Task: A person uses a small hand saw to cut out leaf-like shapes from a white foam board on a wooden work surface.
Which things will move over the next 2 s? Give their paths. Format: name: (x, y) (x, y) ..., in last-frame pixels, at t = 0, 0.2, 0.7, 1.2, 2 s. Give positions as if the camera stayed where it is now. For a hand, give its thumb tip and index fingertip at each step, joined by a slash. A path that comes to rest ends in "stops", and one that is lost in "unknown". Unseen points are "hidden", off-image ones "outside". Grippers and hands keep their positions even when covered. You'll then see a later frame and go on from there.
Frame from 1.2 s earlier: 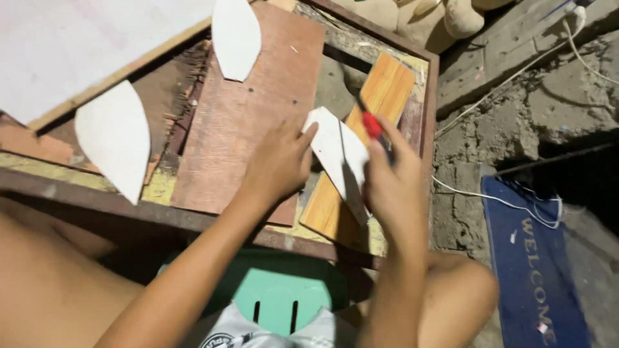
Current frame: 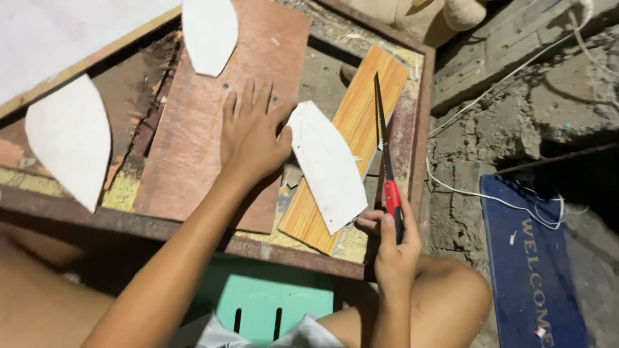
right hand: (388, 214)/(401, 189) (392, 219)/(406, 194) (382, 217)/(401, 193) (379, 217)/(393, 189) (375, 216)/(388, 190)

